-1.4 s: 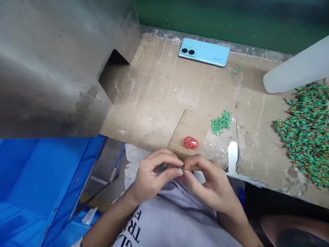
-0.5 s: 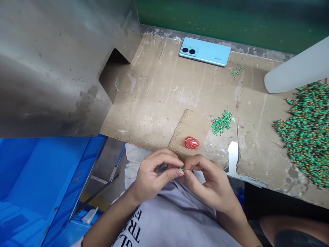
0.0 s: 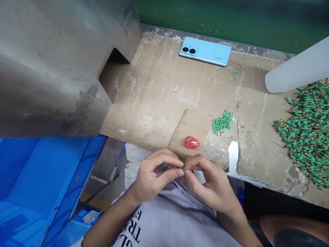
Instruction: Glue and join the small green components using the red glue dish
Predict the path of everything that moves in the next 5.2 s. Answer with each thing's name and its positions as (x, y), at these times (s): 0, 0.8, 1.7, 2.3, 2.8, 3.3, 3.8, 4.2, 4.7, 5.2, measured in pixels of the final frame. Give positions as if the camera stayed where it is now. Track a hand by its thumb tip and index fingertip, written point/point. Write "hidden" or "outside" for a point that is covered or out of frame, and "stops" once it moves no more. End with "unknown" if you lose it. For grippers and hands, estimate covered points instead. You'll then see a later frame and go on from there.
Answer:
green and gold toy body: (181, 170) (182, 172) (181, 170) (182, 163) (180, 163) (172, 157) (170, 154) (170, 153) (171, 153) hidden
tiny green component: hidden hidden (188, 169) (188, 166) (188, 164) (207, 148) (200, 144) (200, 143) (200, 144) hidden
left hand: (184, 173)/(183, 167) (189, 177)/(185, 171) (189, 178)/(180, 172) (182, 165)/(184, 163) (181, 165)/(180, 159) (173, 160)/(172, 159) (171, 155)/(172, 152) (172, 155)/(171, 153) (172, 154)/(172, 153) (169, 152)/(171, 149)
right hand: (183, 171)/(186, 175) (184, 171)/(187, 177) (187, 171)/(190, 173) (186, 169)/(187, 173) (189, 166)/(190, 169) (209, 150)/(209, 153) (202, 148)/(202, 150) (201, 146)/(200, 149) (202, 146)/(201, 149) (192, 160)/(189, 163)

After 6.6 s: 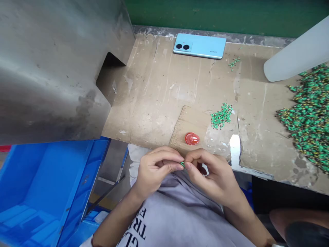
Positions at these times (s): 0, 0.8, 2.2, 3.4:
green and gold toy body: (182, 163) (182, 167) (185, 169) (186, 174)
left hand: (188, 168)/(185, 162) (187, 170)/(183, 166) (182, 173)/(191, 167) (188, 180)/(178, 170)
right hand: (185, 164)/(185, 168) (185, 167)/(184, 169) (193, 172)/(187, 176) (193, 174)/(188, 181)

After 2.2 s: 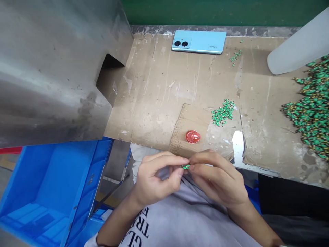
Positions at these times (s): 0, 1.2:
left hand: (183, 171)/(192, 164) (188, 178)/(177, 168)

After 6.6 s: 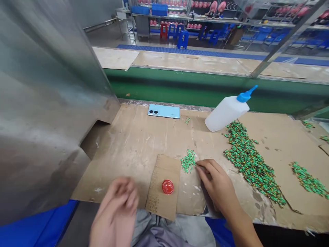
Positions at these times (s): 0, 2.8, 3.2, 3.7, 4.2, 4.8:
right hand: (198, 167)/(196, 166) (196, 154)/(194, 152) (197, 153)/(195, 154) (197, 154)/(198, 154) (199, 150)/(197, 149) (195, 145)/(193, 149)

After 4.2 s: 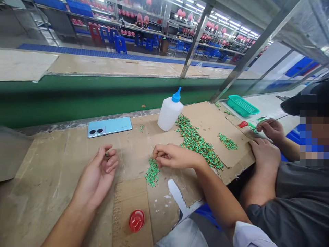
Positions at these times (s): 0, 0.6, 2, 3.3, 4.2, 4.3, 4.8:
tiny green component: hidden hidden hidden (147, 242) (145, 223) (145, 223) (146, 235)
left hand: (106, 150)/(111, 147) (111, 150)/(118, 151) outside outside outside outside outside
right hand: (159, 161)/(156, 161) (151, 159)/(152, 162) outside (152, 241)/outside (148, 219)/(148, 228) (148, 219)/(148, 228) (150, 236)/(147, 246)

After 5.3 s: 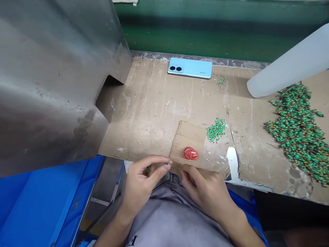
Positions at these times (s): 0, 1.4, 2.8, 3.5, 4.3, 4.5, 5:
green and gold toy body: (168, 163) (180, 171) (185, 176) (187, 184) (189, 191) (188, 191) (187, 187)
tiny green component: (180, 170) (190, 171) (193, 179) hidden hidden hidden hidden
green and gold toy body: (148, 169) (161, 177) (164, 176) (163, 179) (164, 184) (164, 182) (164, 180)
left hand: (168, 164)/(169, 162) (180, 171)/(180, 170) (184, 179)/(183, 175) (190, 185)/(190, 182) (191, 190)/(190, 188) (191, 190)/(188, 188) (188, 185)/(185, 185)
right hand: (185, 170)/(183, 176) (191, 174)/(190, 176) (193, 179)/(195, 180) (187, 180)/(191, 187) (188, 185)/(189, 191) (189, 187)/(188, 193) (189, 184)/(187, 189)

